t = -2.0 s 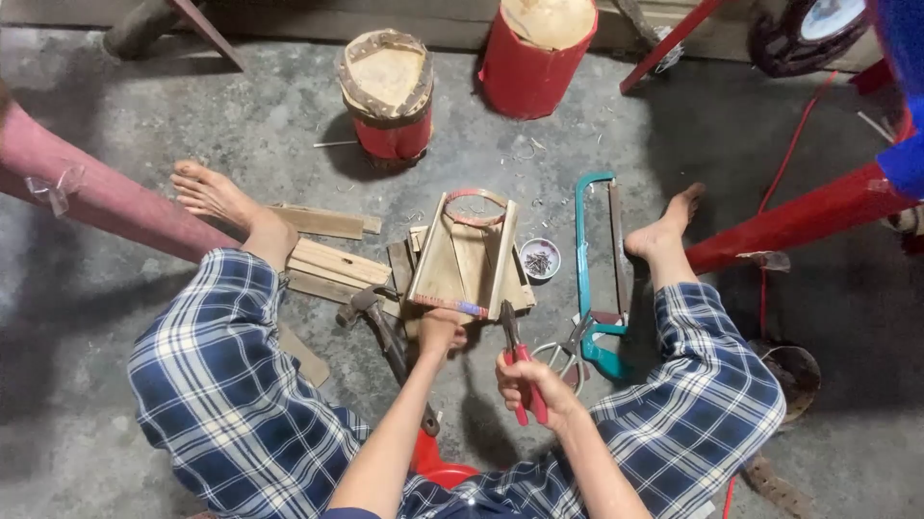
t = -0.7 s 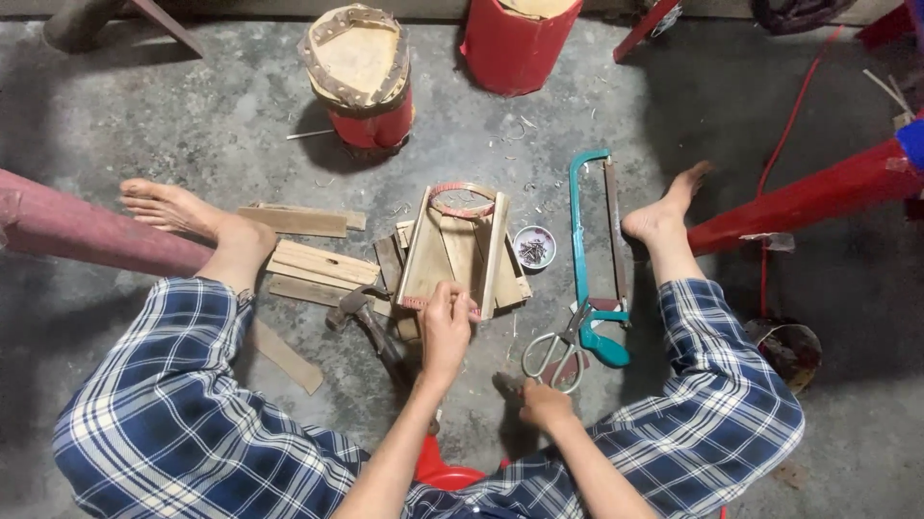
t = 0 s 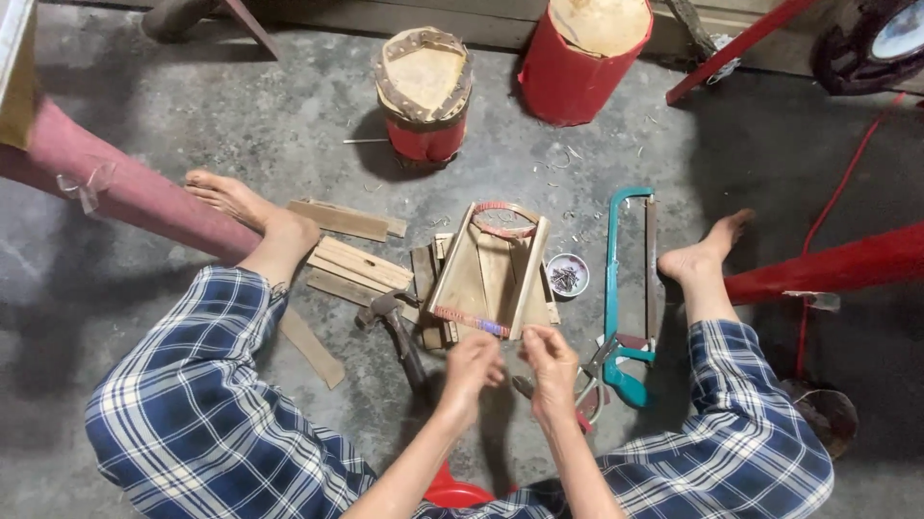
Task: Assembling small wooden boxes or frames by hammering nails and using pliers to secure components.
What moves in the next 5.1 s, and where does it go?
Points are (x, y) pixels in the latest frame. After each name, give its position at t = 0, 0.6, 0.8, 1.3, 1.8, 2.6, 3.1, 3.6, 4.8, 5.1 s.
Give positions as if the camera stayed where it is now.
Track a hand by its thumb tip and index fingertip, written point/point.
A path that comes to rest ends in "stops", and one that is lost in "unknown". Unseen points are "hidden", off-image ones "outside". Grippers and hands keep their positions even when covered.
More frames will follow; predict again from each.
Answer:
left hand: (496, 347)/(500, 343) (442, 318)/(437, 291) (457, 313)/(455, 286) (465, 343)/(432, 299) (470, 334)/(471, 313) (362, 255)/(340, 215) (280, 255)/(258, 225) (329, 235)/(299, 189) (462, 318)/(448, 292) (452, 328)/(446, 314)
right hand: (528, 336)/(526, 330) (512, 310)/(512, 307) (523, 302)/(523, 301) (517, 306)/(518, 304) (528, 305)/(530, 303) (526, 310)/(527, 308) (530, 304)/(530, 305) (525, 309)/(527, 309) (521, 305)/(521, 303) (533, 305)/(531, 303)

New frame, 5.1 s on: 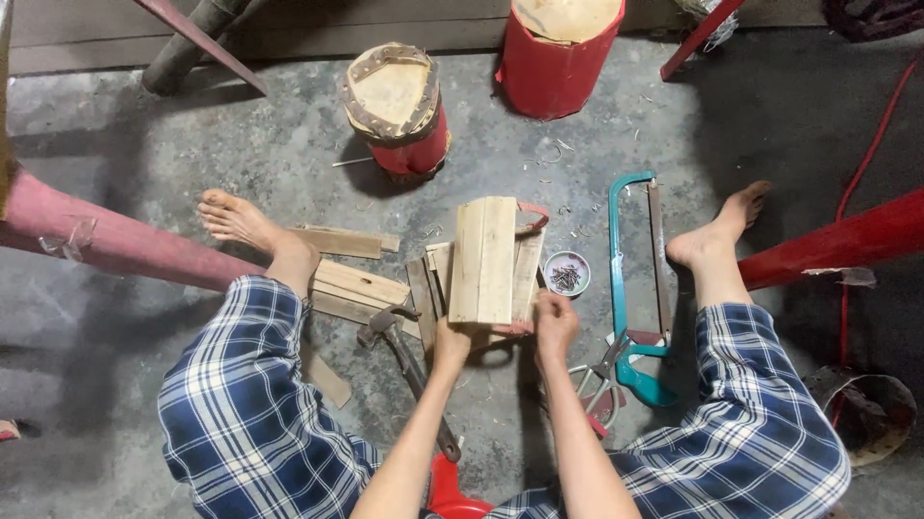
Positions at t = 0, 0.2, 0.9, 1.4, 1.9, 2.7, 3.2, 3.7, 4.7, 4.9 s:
wooden slat frame with hoops: (494, 264) (495, 261) (515, 253) (514, 249) (488, 251) (488, 278) (486, 293) (462, 256) (469, 250) (461, 255)
left hand: (469, 329)/(463, 315) (466, 327)/(463, 314) (484, 332)/(483, 314) (477, 320)/(482, 313) (479, 335)/(478, 317) (451, 235)/(465, 237) (457, 232)/(472, 234) (443, 240)/(460, 235) (437, 258)/(456, 244) (441, 257)/(455, 243)
right hand: (547, 299)/(546, 297) (565, 303)/(562, 299) (568, 289)/(565, 289) (553, 294)/(551, 290) (531, 290)/(528, 287) (523, 319)/(524, 313) (527, 312)/(525, 307) (533, 309)/(534, 283) (503, 303)/(508, 315) (515, 302)/(528, 327)

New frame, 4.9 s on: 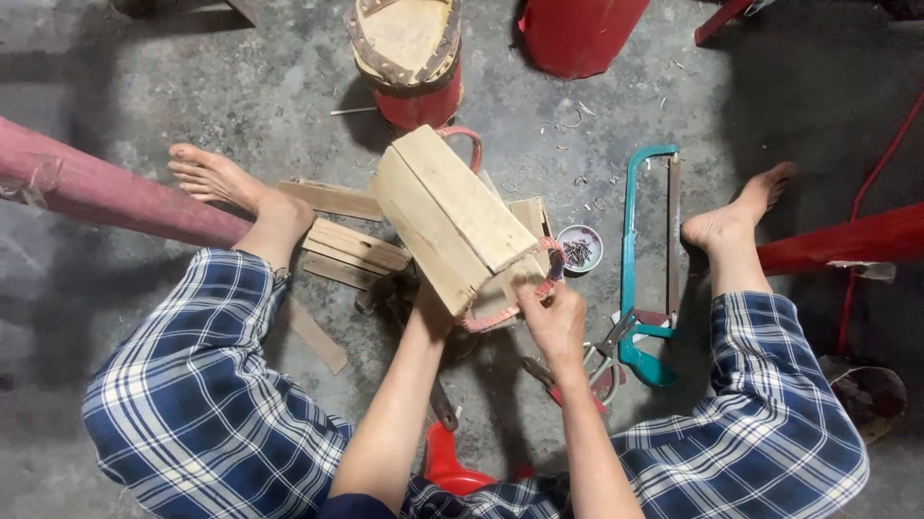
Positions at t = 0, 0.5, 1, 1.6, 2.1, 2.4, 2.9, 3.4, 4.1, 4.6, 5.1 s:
wooden slat frame with hoops: (463, 228) (446, 234) (427, 259) (454, 306) (480, 303) (498, 247) (486, 239) (496, 237) (517, 251) (523, 241) (524, 231)
left hand: (442, 228)/(458, 213) (454, 227)/(454, 216) (473, 224)/(452, 220) (494, 251)/(481, 232) (497, 253)/(488, 234) (494, 271)/(488, 248) (483, 313)/(478, 281) (493, 314)/(489, 300) (493, 325)/(488, 313) (501, 321)/(496, 302) (493, 310)/(490, 302)
right hand: (519, 283)/(530, 310) (521, 283)/(518, 298) (516, 308)/(519, 275) (514, 295)/(522, 278) (530, 289)/(535, 279) (539, 269)/(539, 267) (526, 276)/(526, 270) (558, 260)/(548, 267) (556, 259)/(550, 263) (565, 243)/(560, 250) (567, 233)/(560, 242)

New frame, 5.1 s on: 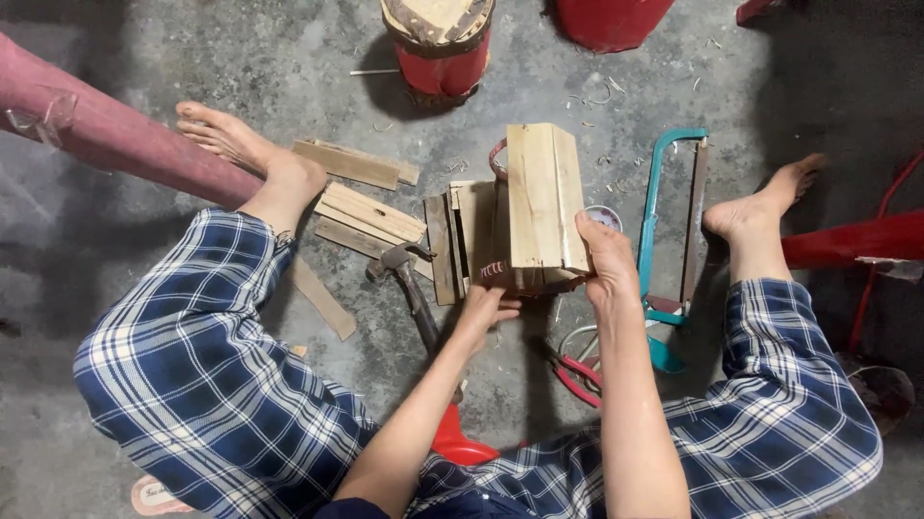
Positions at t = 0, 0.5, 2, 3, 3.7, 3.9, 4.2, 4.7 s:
wooden slat frame with hoops: (539, 209) (532, 210) (528, 215) (477, 241) (573, 210) (576, 209) (568, 215) (589, 204)
left hand: (501, 288)/(498, 281) (497, 290)/(499, 287) (501, 298)/(500, 294) (490, 311)/(485, 277) (500, 243)/(495, 227) (497, 237)/(495, 223) (454, 239)/(459, 225) (469, 229)/(468, 201)
right hand: (584, 212)/(576, 222) (578, 214)/(568, 224) (536, 275)/(547, 257) (528, 278)/(527, 277) (573, 294)/(579, 272) (566, 302)/(579, 272) (573, 304)/(578, 280) (565, 297)/(559, 278)

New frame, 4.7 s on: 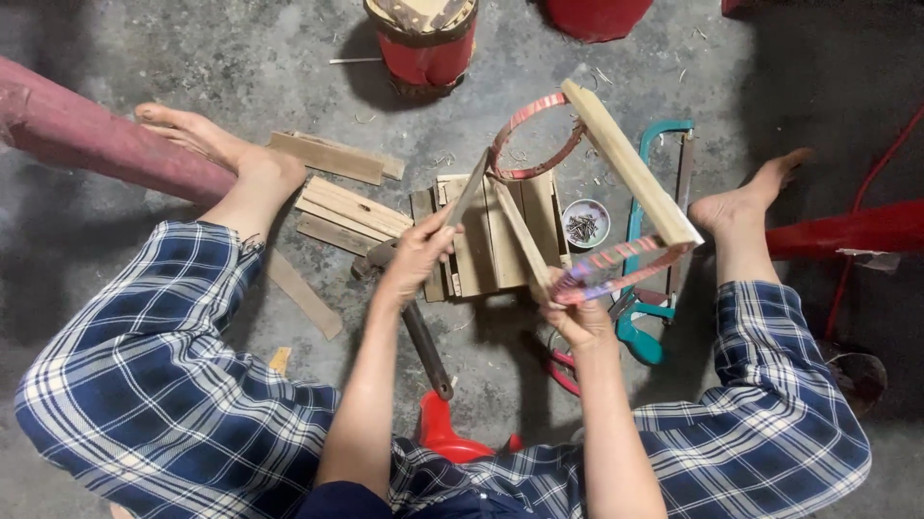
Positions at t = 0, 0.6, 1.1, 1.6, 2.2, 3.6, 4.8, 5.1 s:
wooden slat frame with hoops: (577, 199) (528, 214) (512, 228) (510, 203) (508, 202) (527, 220) (518, 209) (513, 210)
left hand: (456, 226)/(454, 197) (462, 213)/(467, 201) (467, 219)/(481, 219) (474, 232)/(491, 241) (477, 253)/(471, 246) (466, 211)/(475, 198) (465, 290)/(464, 259) (468, 284)/(470, 274)
right hand: (553, 293)/(547, 274) (524, 277)/(529, 273) (517, 284)/(525, 271) (517, 265)/(519, 272) (521, 268)/(522, 271) (569, 238)/(568, 228) (560, 221)/(562, 213) (552, 218)/(553, 208)

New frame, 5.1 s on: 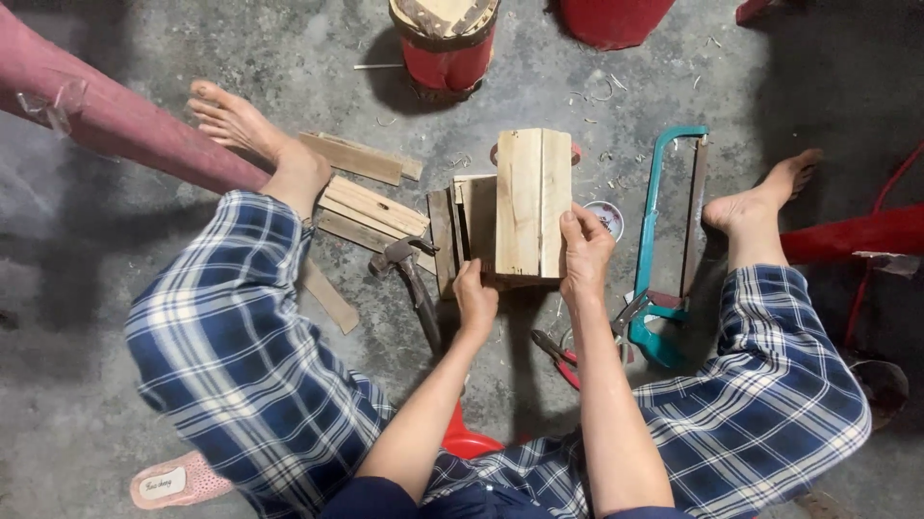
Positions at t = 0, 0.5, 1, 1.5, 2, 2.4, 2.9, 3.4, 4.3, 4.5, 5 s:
wooden slat frame with hoops: (531, 206) (526, 210) (510, 207) (512, 209) (509, 207) (510, 205) (524, 180) (494, 211) (482, 210) (502, 212) (549, 201)
left hand: (485, 279)/(489, 269) (480, 283)/(483, 275) (485, 273)/(478, 268) (490, 270)/(481, 264) (491, 275)/(485, 272) (488, 272)/(485, 270) (495, 246)/(499, 236) (474, 219)/(472, 219) (445, 204)/(458, 209) (468, 211)/(479, 210) (515, 213)/(504, 184)
right hand: (569, 213)/(571, 204) (631, 262)/(634, 255) (592, 285)/(595, 286) (574, 276)/(575, 269) (576, 270)/(571, 258) (577, 262)/(571, 255) (576, 257)/(570, 248) (584, 251)/(579, 238) (550, 244)/(550, 226) (549, 241)/(542, 229) (591, 226)/(577, 235)

